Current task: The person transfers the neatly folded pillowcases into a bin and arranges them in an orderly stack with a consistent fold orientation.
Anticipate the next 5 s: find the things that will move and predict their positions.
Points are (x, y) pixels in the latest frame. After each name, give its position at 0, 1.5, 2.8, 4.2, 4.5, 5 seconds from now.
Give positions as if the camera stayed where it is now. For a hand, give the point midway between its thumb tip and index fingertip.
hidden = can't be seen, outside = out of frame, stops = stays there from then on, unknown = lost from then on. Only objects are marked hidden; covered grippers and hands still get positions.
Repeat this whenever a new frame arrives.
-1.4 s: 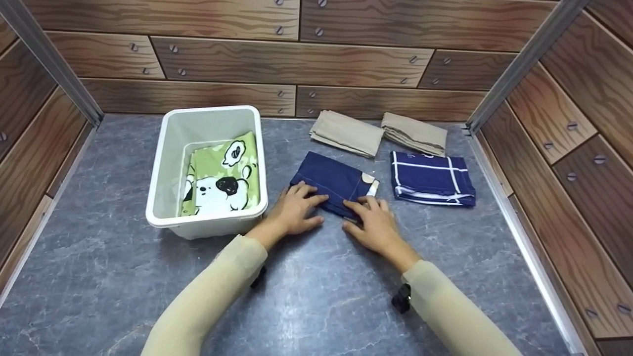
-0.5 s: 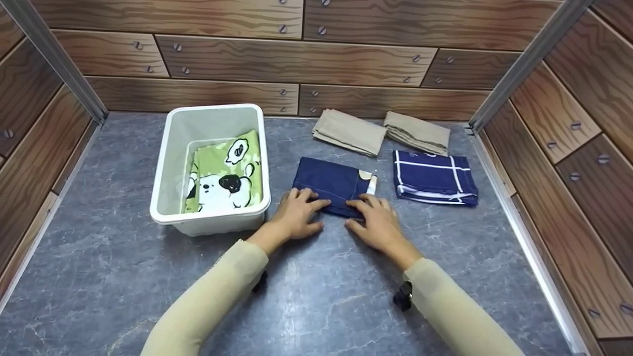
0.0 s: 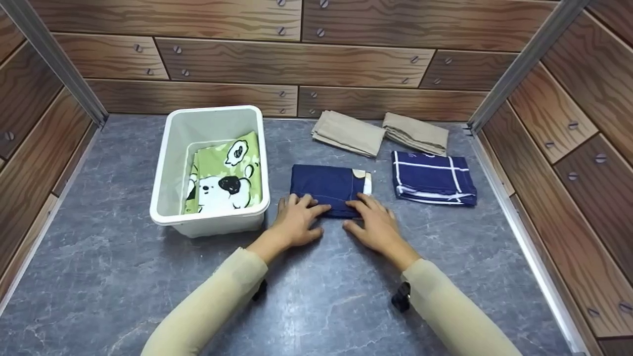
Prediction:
plain navy folded pillowcase with cream edge: (330, 190) (326, 196) (334, 200) stops
left hand: (336, 222) (347, 236) (340, 226) (344, 228) (346, 228) (335, 204)
right hand: (353, 216) (354, 208) (346, 212) (347, 214) (349, 211) (366, 195)

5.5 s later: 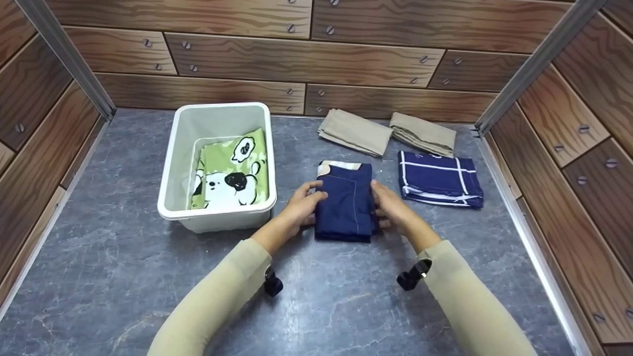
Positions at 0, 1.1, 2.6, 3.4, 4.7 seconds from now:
left hand: (334, 193) (336, 187) (343, 199) (341, 202) (346, 197)
right hand: (380, 188) (383, 187) (373, 202) (377, 207) (386, 203)

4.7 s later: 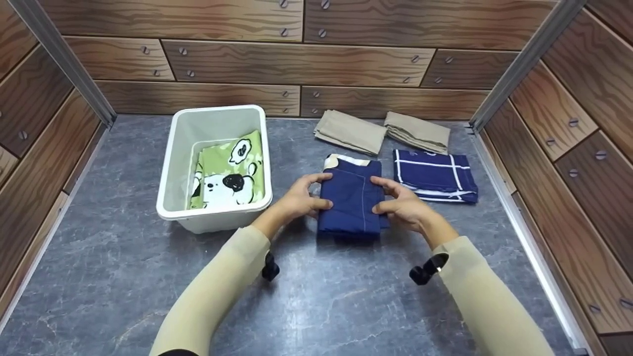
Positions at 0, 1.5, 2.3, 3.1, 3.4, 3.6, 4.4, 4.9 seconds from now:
plain navy folded pillowcase with cream edge: (351, 195) (346, 173) (328, 165) (301, 158) (290, 157) (287, 156) (264, 152) (248, 152)
left hand: (341, 196) (334, 173) (316, 165) (289, 158) (279, 158) (275, 158) (253, 154) (240, 155)
right hand: (380, 200) (376, 177) (361, 168) (335, 158) (326, 158) (323, 157) (301, 153) (283, 152)

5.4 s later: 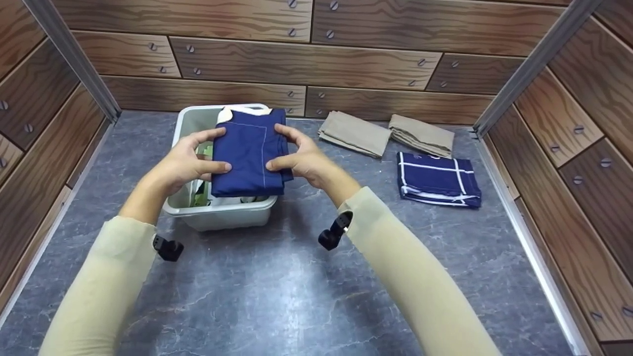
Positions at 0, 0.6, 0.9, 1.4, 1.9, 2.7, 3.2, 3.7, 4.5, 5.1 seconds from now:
plain navy folded pillowcase with cream edge: (249, 152) (246, 153) (245, 154) (243, 157) (235, 158) (228, 158) (227, 159) (229, 161) (248, 155) (255, 155)
white plastic bin: (222, 165) (222, 165) (222, 165) (222, 165) (222, 165) (222, 165) (222, 165) (222, 165) (239, 160) (249, 159)
left hand: (241, 155) (240, 157) (240, 157) (238, 160) (230, 161) (223, 162) (221, 162) (224, 165) (244, 159) (250, 160)
right hand: (282, 154) (278, 149) (277, 152) (272, 154) (264, 155) (257, 153) (257, 152) (260, 155) (282, 155) (287, 155)

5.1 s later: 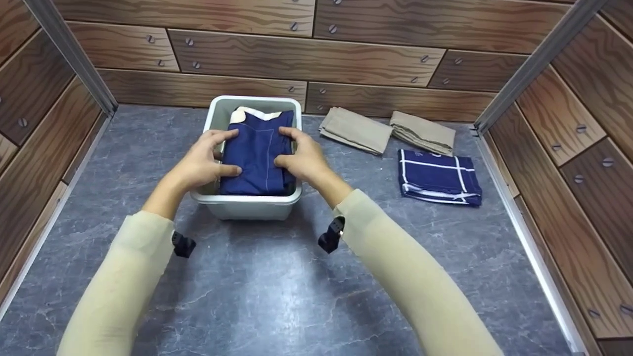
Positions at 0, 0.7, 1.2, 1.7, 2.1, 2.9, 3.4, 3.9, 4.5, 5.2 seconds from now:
plain navy folded pillowcase with cream edge: (257, 152) (251, 151) (260, 168) stops
left hand: (251, 157) (244, 153) (239, 153) (245, 152) (282, 157) (370, 199) (393, 200) (419, 217) (423, 222) (421, 222)
right hand: (289, 152) (286, 149) (286, 153) (301, 147) (336, 154) (399, 176) (420, 182) (430, 188) (436, 199) (435, 207)

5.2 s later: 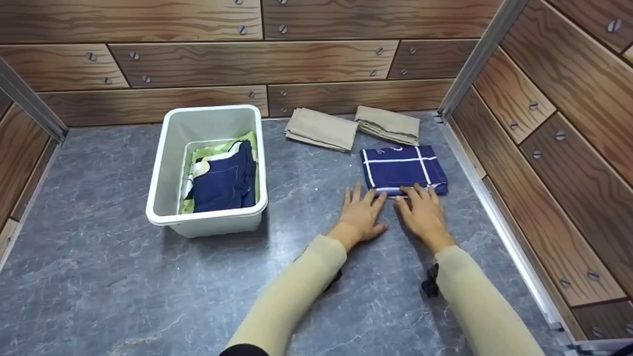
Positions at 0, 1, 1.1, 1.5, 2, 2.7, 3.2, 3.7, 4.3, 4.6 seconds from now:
navy folded pillowcase with white stripes: (404, 171) (389, 181) (386, 182) (374, 188) (365, 189) (366, 185) (370, 182) (380, 184) (365, 199) (361, 204)
left hand: (394, 214) (378, 216) (377, 215) unknown
right hand: (407, 197) (397, 207) (395, 209) (391, 214) (362, 223) (374, 220) (391, 200) (412, 169) (402, 158) (399, 166)

